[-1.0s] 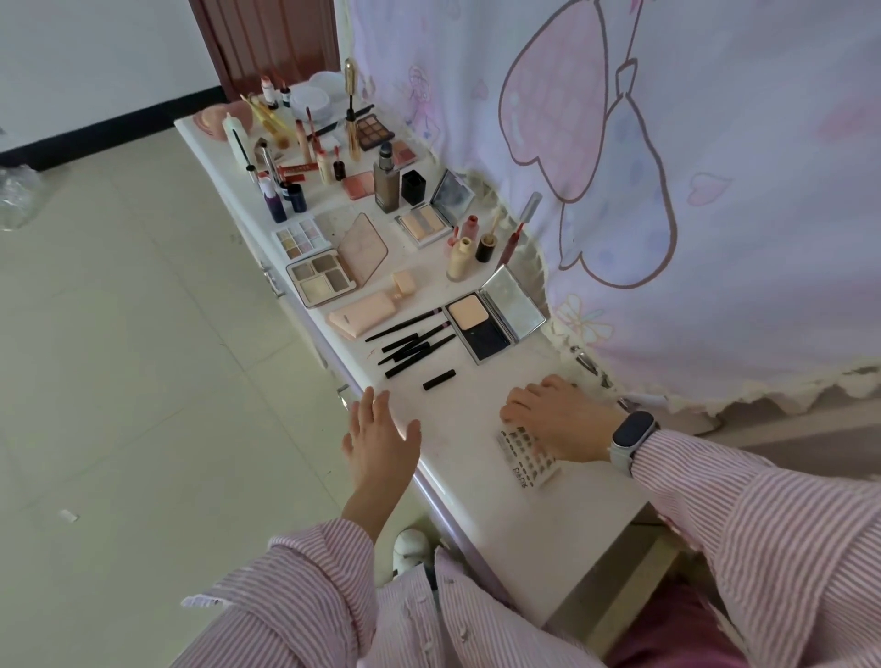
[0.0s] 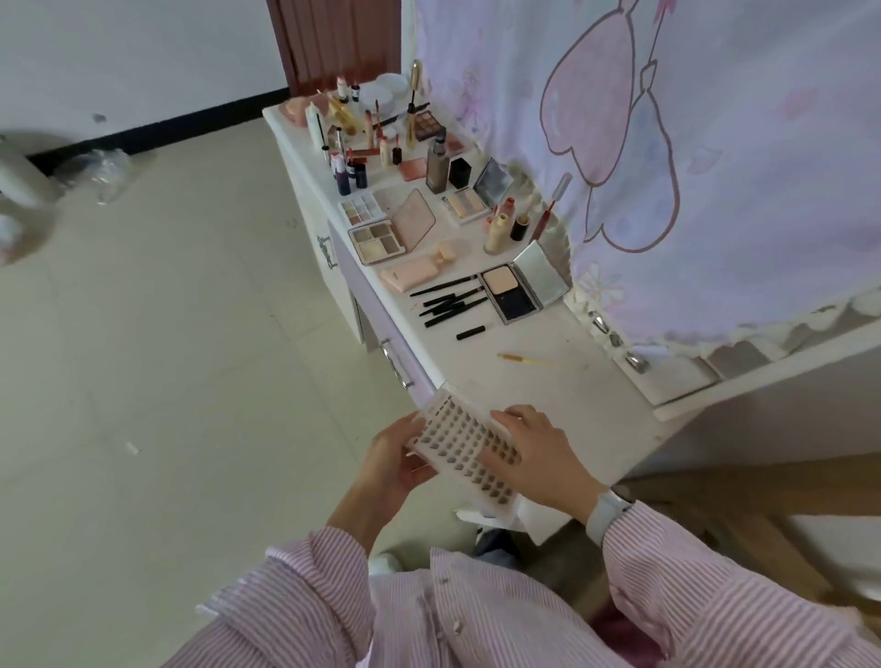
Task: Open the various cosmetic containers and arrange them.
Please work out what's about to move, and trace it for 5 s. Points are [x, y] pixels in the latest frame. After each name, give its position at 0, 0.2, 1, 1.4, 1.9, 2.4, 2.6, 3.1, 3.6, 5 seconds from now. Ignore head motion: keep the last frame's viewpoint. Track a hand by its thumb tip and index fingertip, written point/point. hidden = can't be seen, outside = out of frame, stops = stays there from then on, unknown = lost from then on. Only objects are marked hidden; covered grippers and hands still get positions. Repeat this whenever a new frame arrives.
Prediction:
clear false eyelash case: [468, 449] [485, 437] [477, 432] [468, 394] [479, 398] [492, 457] [507, 449] [537, 432] [554, 426] [538, 423]
thin yellow makeup brush: [530, 361] [530, 361] [530, 361] [530, 361] [530, 361] [530, 361] [530, 361] [530, 361] [530, 361] [471, 236]
left hand: [428, 421]/[444, 418] [439, 397]/[456, 387] [424, 378]/[480, 393] [439, 358]/[476, 375] [461, 360]/[456, 377] [455, 407]/[476, 410] [460, 405]/[469, 413] [506, 404]/[477, 378] [510, 405]/[485, 377] [470, 368]/[438, 329]
right hand: [479, 446]/[488, 404] [487, 426]/[495, 392] [538, 431]/[509, 412] [494, 433]/[475, 409] [516, 419]/[500, 408] [552, 382]/[534, 364] [581, 391]/[566, 376] [603, 379]/[592, 352] [585, 356]/[578, 333] [481, 241]/[483, 241]

